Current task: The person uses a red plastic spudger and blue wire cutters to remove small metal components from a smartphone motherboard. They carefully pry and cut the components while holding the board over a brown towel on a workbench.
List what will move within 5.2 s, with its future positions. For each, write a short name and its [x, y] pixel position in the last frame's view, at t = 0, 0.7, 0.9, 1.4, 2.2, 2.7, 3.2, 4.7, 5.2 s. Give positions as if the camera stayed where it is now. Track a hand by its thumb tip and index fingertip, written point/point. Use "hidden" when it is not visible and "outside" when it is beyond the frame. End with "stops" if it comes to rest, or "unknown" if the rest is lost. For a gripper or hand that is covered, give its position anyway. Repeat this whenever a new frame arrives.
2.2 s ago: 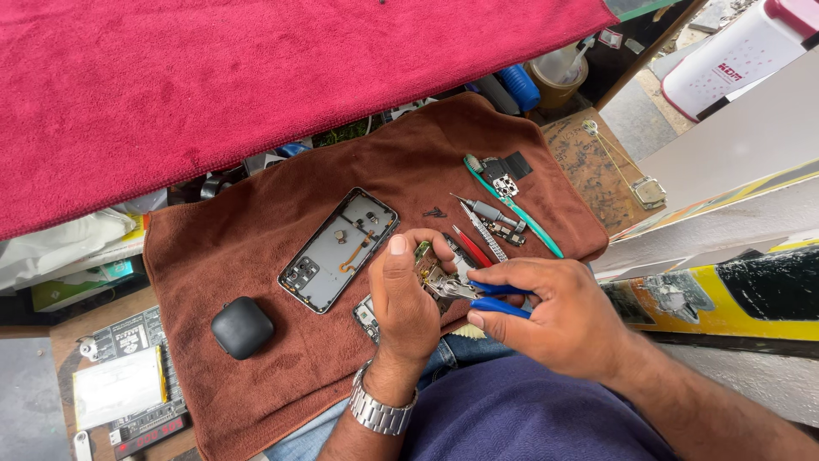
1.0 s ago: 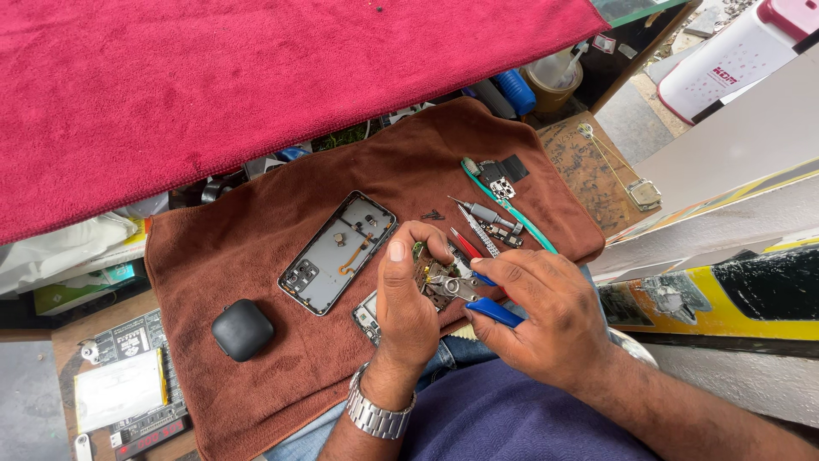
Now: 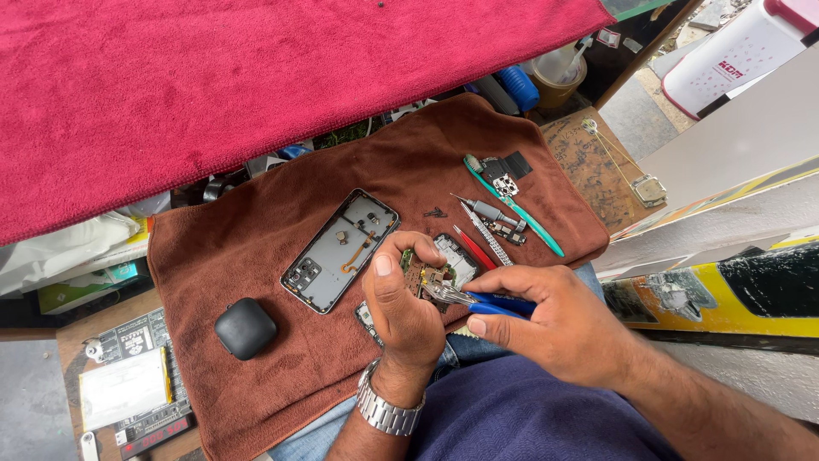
blue-handled wire cutters: [477, 301] [483, 290] [481, 294] [479, 295] [476, 297] [474, 296] [474, 290] [482, 285] [475, 285]
left hand: [378, 260]/[432, 256] [382, 263]/[434, 260] [380, 260]/[433, 258] [396, 256]/[434, 258] [383, 257]/[434, 256] [379, 263]/[429, 257] [379, 259]/[428, 259] [389, 244]/[441, 254] [379, 239]/[431, 248]
right hand: [476, 327]/[464, 296] [479, 317]/[474, 269] [476, 321]/[474, 269] [479, 316]/[482, 260] [468, 322]/[470, 271] [475, 318]/[460, 295] [470, 319]/[470, 261] [484, 302]/[466, 281] [469, 311]/[474, 258]

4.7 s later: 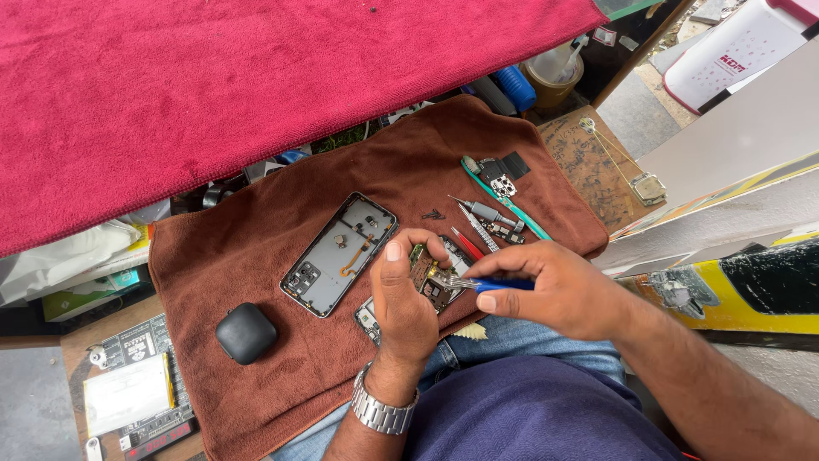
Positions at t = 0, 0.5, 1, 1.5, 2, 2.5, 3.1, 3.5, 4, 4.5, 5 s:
smartphone motherboard: [427, 274] [420, 273] [426, 268] [430, 264] [426, 267] [426, 274] [424, 275] [422, 276] [416, 273] [376, 259] [403, 287]
blue-handled wire cutters: [481, 286] [473, 286] [474, 284] [476, 283] [475, 288] [476, 292] [471, 291] [475, 299] [479, 308] [491, 309] [481, 317]
left hand: [387, 246]/[439, 255] [377, 241]/[429, 249] [388, 244]/[434, 246] [392, 245]/[436, 238] [390, 244]/[441, 237] [394, 251]/[441, 246] [386, 250]/[438, 247] [380, 253]/[435, 248] [372, 250]/[429, 243] [324, 237]/[369, 237] [349, 247]/[400, 262]
right hand: [482, 302]/[465, 281] [468, 311]/[471, 259] [467, 308]/[474, 256] [467, 304]/[479, 255] [465, 311]/[472, 267] [473, 316]/[467, 280] [476, 299]/[459, 296] [479, 291]/[474, 317] [484, 276]/[460, 324] [493, 328]/[466, 305] [472, 347]/[482, 284]

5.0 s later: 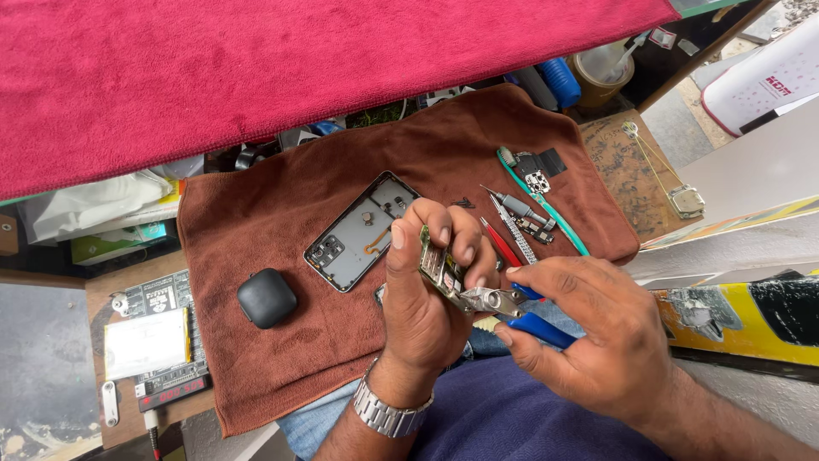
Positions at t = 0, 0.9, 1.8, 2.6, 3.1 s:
smartphone motherboard: [440, 269] [444, 278] [456, 275] [433, 277] [432, 278]
blue-handled wire cutters: [513, 309] [507, 311] [513, 304] [492, 313] [488, 313]
left hand: [391, 223]/[438, 244] [399, 217]/[451, 253] [426, 207]/[468, 257] [402, 256]/[422, 260] [399, 266]/[418, 264]
right hand: [501, 337]/[518, 275] [502, 338]/[512, 273] [507, 329]/[518, 264] [490, 339]/[498, 281] [484, 338]/[496, 280]

